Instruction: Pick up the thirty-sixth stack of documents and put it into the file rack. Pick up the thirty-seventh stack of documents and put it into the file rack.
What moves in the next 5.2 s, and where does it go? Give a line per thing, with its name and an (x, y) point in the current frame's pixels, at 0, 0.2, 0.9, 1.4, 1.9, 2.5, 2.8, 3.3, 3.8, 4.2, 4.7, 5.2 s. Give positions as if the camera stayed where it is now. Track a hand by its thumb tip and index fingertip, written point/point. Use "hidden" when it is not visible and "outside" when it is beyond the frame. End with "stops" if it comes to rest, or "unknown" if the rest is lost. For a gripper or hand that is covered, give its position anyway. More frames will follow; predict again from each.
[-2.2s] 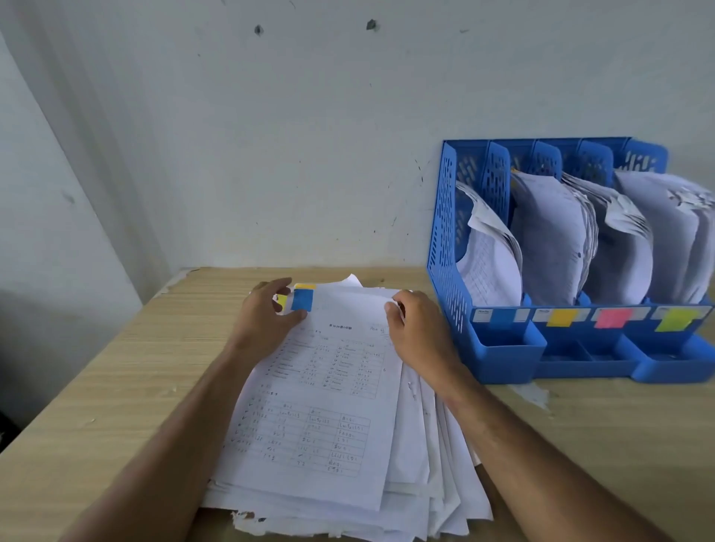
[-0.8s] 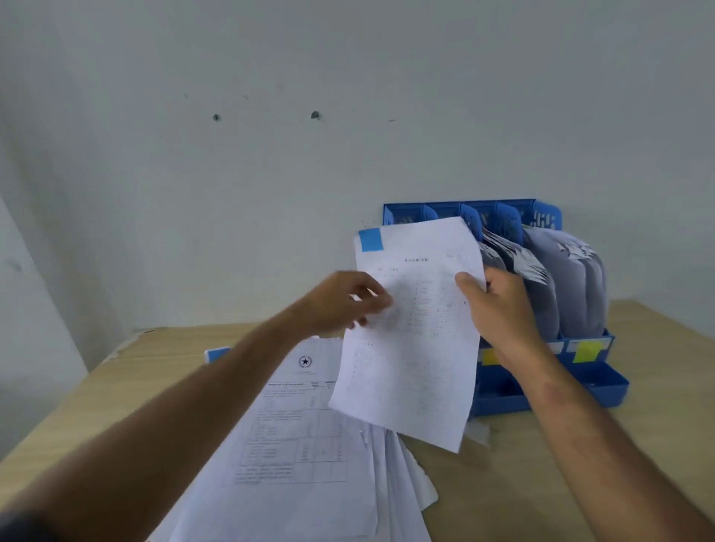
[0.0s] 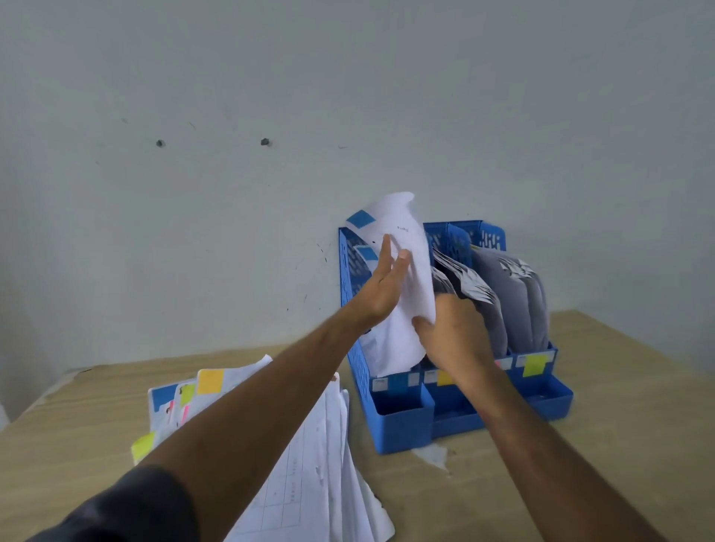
printed sheet with blue tab: (402, 293) (395, 296) (391, 316) (382, 326) stops
emblem document with orange tab: (285, 481) (285, 481) (285, 481) (285, 481) (227, 484) (241, 484) (238, 491) (224, 470) (285, 387) (425, 350) (461, 321) (485, 294)
left hand: (407, 250)/(387, 233) (400, 262)/(377, 244) (380, 273)/(387, 240) (346, 299)/(350, 256) (231, 415)/(210, 369) (215, 403)/(202, 365) (210, 395)/(206, 384) (210, 380)/(196, 363) (239, 285)/(248, 279) (372, 248)/(373, 244) (412, 274)/(413, 272) (441, 291)/(413, 291)
right hand: (418, 314)/(426, 313) (401, 317)/(427, 326) (411, 315)/(421, 317) (359, 336)/(377, 345) (279, 409)/(304, 383) (277, 415)/(307, 377) (303, 391)/(303, 389) (311, 352)/(308, 352) (352, 324)/(349, 315) (450, 333)/(441, 321) (482, 312)/(479, 299) (521, 282)/(520, 249)

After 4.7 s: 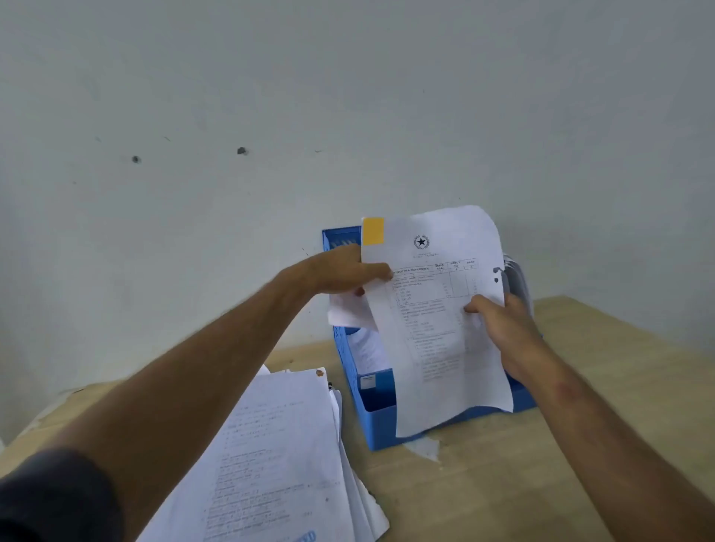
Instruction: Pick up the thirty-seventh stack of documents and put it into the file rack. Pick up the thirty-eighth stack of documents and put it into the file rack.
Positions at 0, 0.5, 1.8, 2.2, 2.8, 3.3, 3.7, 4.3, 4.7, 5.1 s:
emblem document with orange tab: (436, 315) (454, 289) (420, 266) (415, 291) (423, 305) (412, 311) (419, 323) stops
stamped document with green tab: (274, 469) (274, 469) (274, 469) (274, 469) (274, 469) (274, 469) (274, 469) (254, 483) (255, 483) (244, 475)
left hand: (393, 272)/(395, 269) (424, 286)/(396, 289) (418, 242)/(401, 194) (407, 268)/(398, 244) (406, 260)/(397, 237) (391, 279)/(392, 248) (358, 281)/(359, 251) (217, 417)/(207, 394) (218, 411)/(210, 410) (201, 399)/(201, 386)
right hand: (465, 305)/(461, 291) (498, 272)/(495, 240) (445, 314)/(442, 314) (431, 320)/(440, 333) (439, 308)/(448, 313) (435, 320)/(438, 323) (370, 312)/(390, 316) (272, 405)/(295, 368) (274, 408)/(297, 375) (280, 399)/(307, 371)

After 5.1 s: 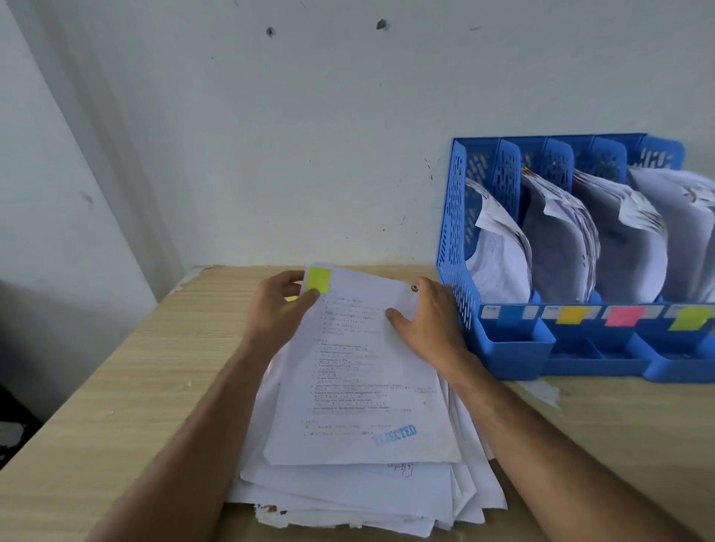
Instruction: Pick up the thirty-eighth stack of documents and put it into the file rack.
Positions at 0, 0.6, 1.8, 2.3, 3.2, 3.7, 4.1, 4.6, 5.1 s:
stamped document with green tab: (360, 369) (392, 310) outside outside outside (705, 215) (695, 235) (690, 245) (693, 233)
left hand: (316, 294)/(316, 283) (344, 215)/(340, 205) outside/(668, 197) (662, 187)/(614, 191) outside/(688, 73) (700, 134)/(683, 119) (699, 185)/(660, 159) (696, 200)/(678, 172) (650, 207)/(640, 183)
right hand: (386, 310)/(412, 290) (457, 244)/(467, 228) outside outside outside outside outside outside (666, 231)/(676, 228)

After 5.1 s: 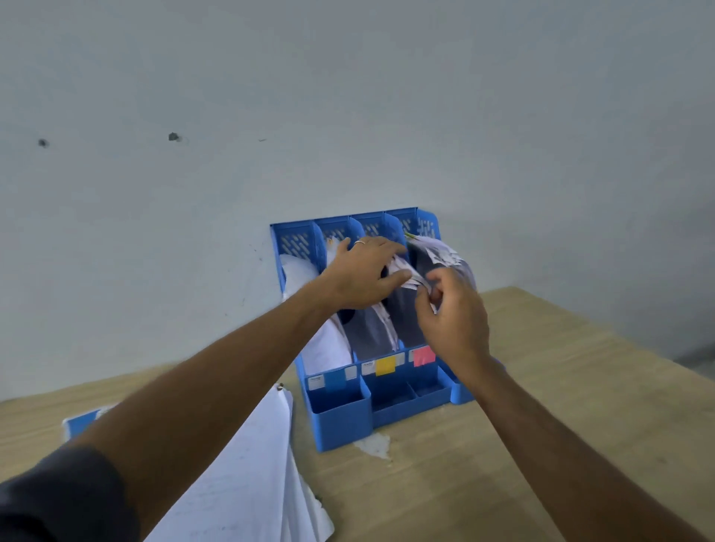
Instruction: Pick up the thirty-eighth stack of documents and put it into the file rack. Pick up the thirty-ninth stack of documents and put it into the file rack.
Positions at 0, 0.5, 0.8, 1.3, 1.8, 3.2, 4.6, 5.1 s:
illustrated sheet with blue tab: (235, 486) (235, 486) (201, 524) (199, 525) (189, 462) (298, 277) (291, 289) (304, 296)
left hand: (409, 269)/(405, 250) (199, 362)/(194, 358) (178, 446)/(156, 399) (164, 407)/(159, 417) (97, 375)/(115, 374) (315, 273)/(321, 265) (345, 260)/(317, 227) (327, 299)/(333, 314)
right hand: (424, 285)/(430, 282) (238, 354)/(244, 351) (203, 434)/(234, 386) (238, 407)/(251, 388) (234, 385)/(254, 366) (335, 266)/(339, 255) (337, 294)/(345, 304) (330, 311)/(352, 315)

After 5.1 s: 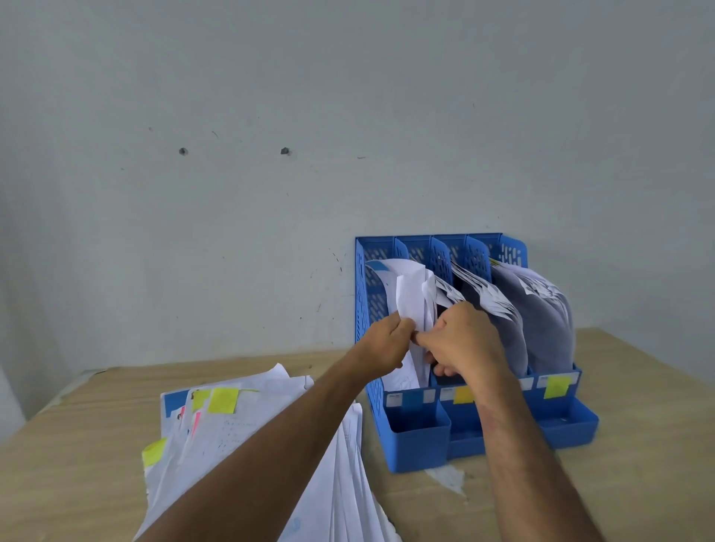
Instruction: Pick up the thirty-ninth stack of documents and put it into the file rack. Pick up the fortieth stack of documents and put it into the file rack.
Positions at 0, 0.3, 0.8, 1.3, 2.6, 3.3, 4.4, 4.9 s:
illustrated sheet with blue tab: (407, 313) (394, 335) (402, 331) (364, 343) stops
stained document with green tab: (235, 436) (235, 436) (235, 436) (235, 436) (245, 463) (388, 358) (564, 338) (579, 322)
left hand: (409, 317)/(411, 333) (400, 296)/(390, 278) (419, 258)/(404, 254) (323, 315)/(333, 308) (190, 344)/(190, 333) (327, 268)/(333, 233) (492, 291)/(474, 295) (566, 318)/(553, 310)
right hand: (412, 329)/(434, 337) (397, 311)/(423, 331) (417, 316)/(437, 313) (344, 333)/(367, 343) (305, 361)/(327, 348) (423, 351)/(419, 329) (599, 329)/(590, 327) (627, 285)/(631, 277)

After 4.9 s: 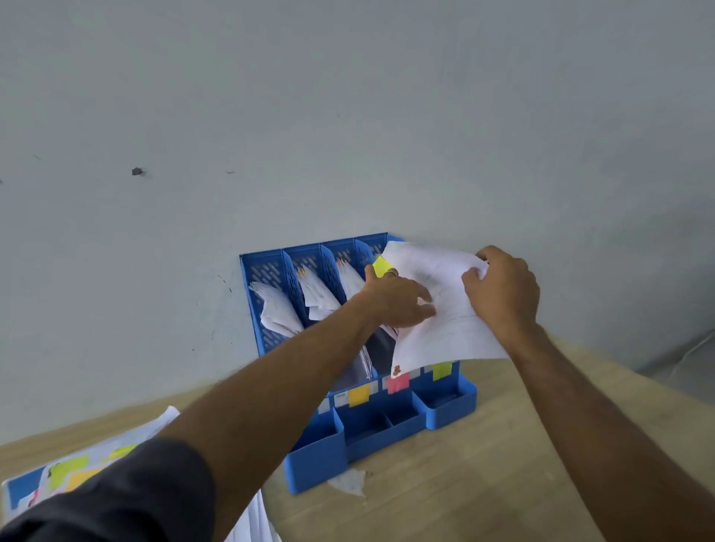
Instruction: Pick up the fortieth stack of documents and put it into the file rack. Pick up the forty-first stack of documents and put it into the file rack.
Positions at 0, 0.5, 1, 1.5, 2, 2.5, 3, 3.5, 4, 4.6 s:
stained document with green tab: (445, 307) (434, 282) (418, 288) (418, 296) (422, 309) (420, 311) (422, 303) stops
emblem document with orange tab: (178, 537) (178, 537) (178, 537) (178, 537) (178, 537) (178, 537) (178, 537) (178, 537) outside outside
left hand: (436, 305)/(430, 299) (438, 270)/(430, 266) (419, 256)/(399, 218) (406, 258)/(394, 247) (410, 279)/(403, 254) (403, 284)/(411, 261) (364, 297)/(373, 275) (158, 418)/(159, 404) (115, 512)/(107, 441) (94, 472)/(77, 472)
right hand: (478, 268)/(482, 261) (451, 265)/(460, 245) (436, 299)/(441, 295) (440, 315)/(445, 317) (441, 320)/(448, 329) (444, 302)/(448, 312) (375, 299)/(384, 295) (185, 401)/(199, 399) (201, 462)/(214, 426) (210, 449)/(220, 434)

